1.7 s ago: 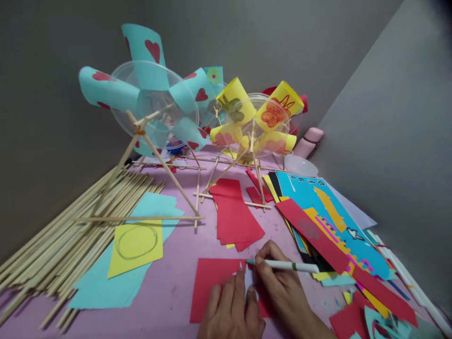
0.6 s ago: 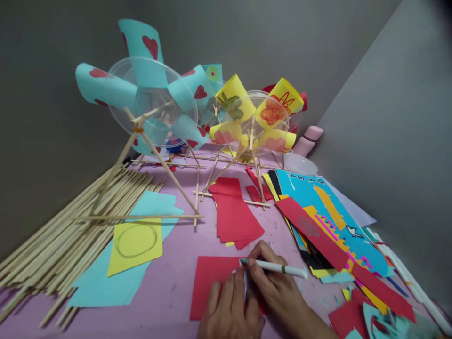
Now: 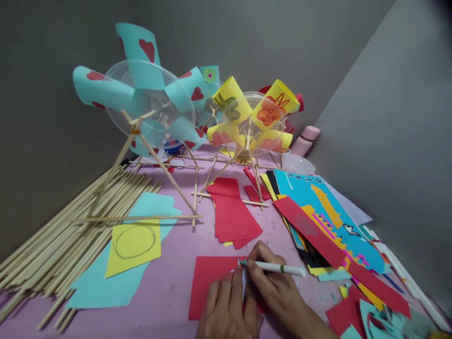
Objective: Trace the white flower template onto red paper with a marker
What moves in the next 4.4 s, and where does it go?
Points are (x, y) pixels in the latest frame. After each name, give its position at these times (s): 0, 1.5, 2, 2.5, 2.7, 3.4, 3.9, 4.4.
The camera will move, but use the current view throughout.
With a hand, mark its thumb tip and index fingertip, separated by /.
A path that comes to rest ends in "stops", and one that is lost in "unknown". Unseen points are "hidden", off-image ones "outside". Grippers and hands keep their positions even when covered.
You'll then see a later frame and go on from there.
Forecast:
white marker with green tip: (273, 267) (283, 266) (277, 267) (279, 268) (277, 269) (277, 267) (276, 267) (273, 266)
right hand: (249, 263)/(251, 275) (257, 261)/(260, 275) (252, 265)/(256, 277) (254, 264)/(257, 277) (252, 264)/(256, 277) (254, 265)/(257, 276) (250, 259)/(251, 272) (247, 259)/(248, 273)

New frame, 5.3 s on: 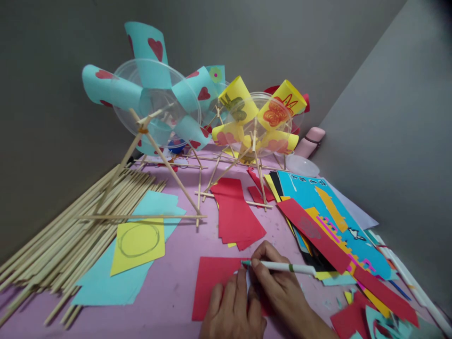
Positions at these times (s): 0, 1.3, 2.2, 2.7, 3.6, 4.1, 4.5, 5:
right hand: (254, 257)/(256, 272) (251, 264)/(253, 276) (250, 258)/(253, 273) (254, 258)/(257, 274) (254, 261)/(258, 278) (248, 266)/(251, 281) (247, 267)/(252, 281) (250, 263)/(254, 277)

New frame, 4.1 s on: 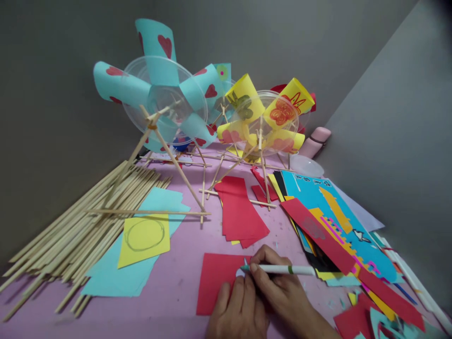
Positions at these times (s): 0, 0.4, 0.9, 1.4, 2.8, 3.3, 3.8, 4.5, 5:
white marker with green tip: (280, 269) (278, 268) (281, 267) (282, 271) (279, 268) (290, 263) (317, 274) (280, 312) (277, 308)
left hand: (256, 301)/(257, 288) (256, 300)/(257, 289) (255, 301)/(257, 289) (256, 301)/(257, 289) (254, 301)/(256, 288) (258, 302)/(257, 285) (258, 279)/(253, 263) (266, 282)/(261, 268) (260, 279)/(258, 268)
right hand: (252, 263)/(255, 278) (251, 264)/(256, 278) (254, 260)/(257, 274) (254, 264)/(256, 277) (254, 262)/(258, 276) (262, 254)/(263, 265) (289, 254)/(288, 267) (255, 292)/(248, 298) (252, 288)/(247, 295)

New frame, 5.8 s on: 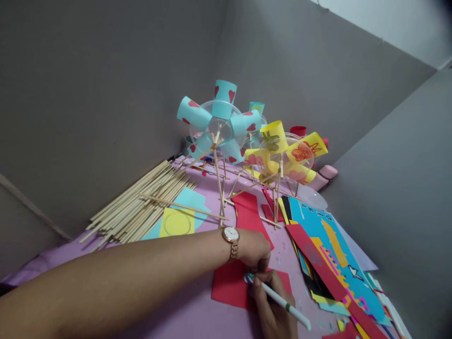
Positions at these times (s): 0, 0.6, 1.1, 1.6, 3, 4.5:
white marker with green tip: (278, 299) (274, 298) (274, 302) (275, 305) (286, 305) (291, 302)
right hand: (256, 279)/(254, 288) (254, 279)/(251, 288) (253, 281)/(250, 291) (254, 284)/(251, 294) (263, 287)/(261, 300) (267, 285)/(265, 299)

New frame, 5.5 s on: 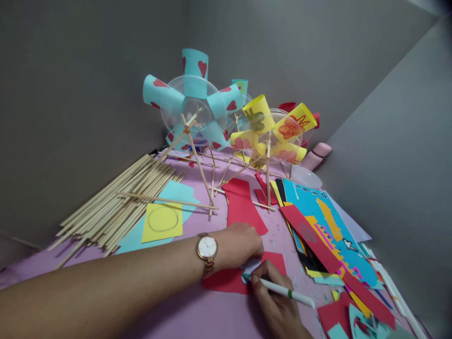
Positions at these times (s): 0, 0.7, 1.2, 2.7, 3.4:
white marker with green tip: (280, 289) (280, 292) (284, 291) (307, 263) (307, 264)
white paper flower template: (251, 269) (251, 269) (251, 269) (258, 263) (259, 250)
left hand: (256, 264)/(249, 260) (255, 262)/(249, 260) (253, 263)/(248, 260) (247, 274)/(258, 257) (241, 248)/(245, 251)
right hand: (256, 277)/(255, 291) (254, 282)/(256, 296) (258, 283)/(260, 297) (286, 251)/(289, 262) (288, 251)/(289, 262)

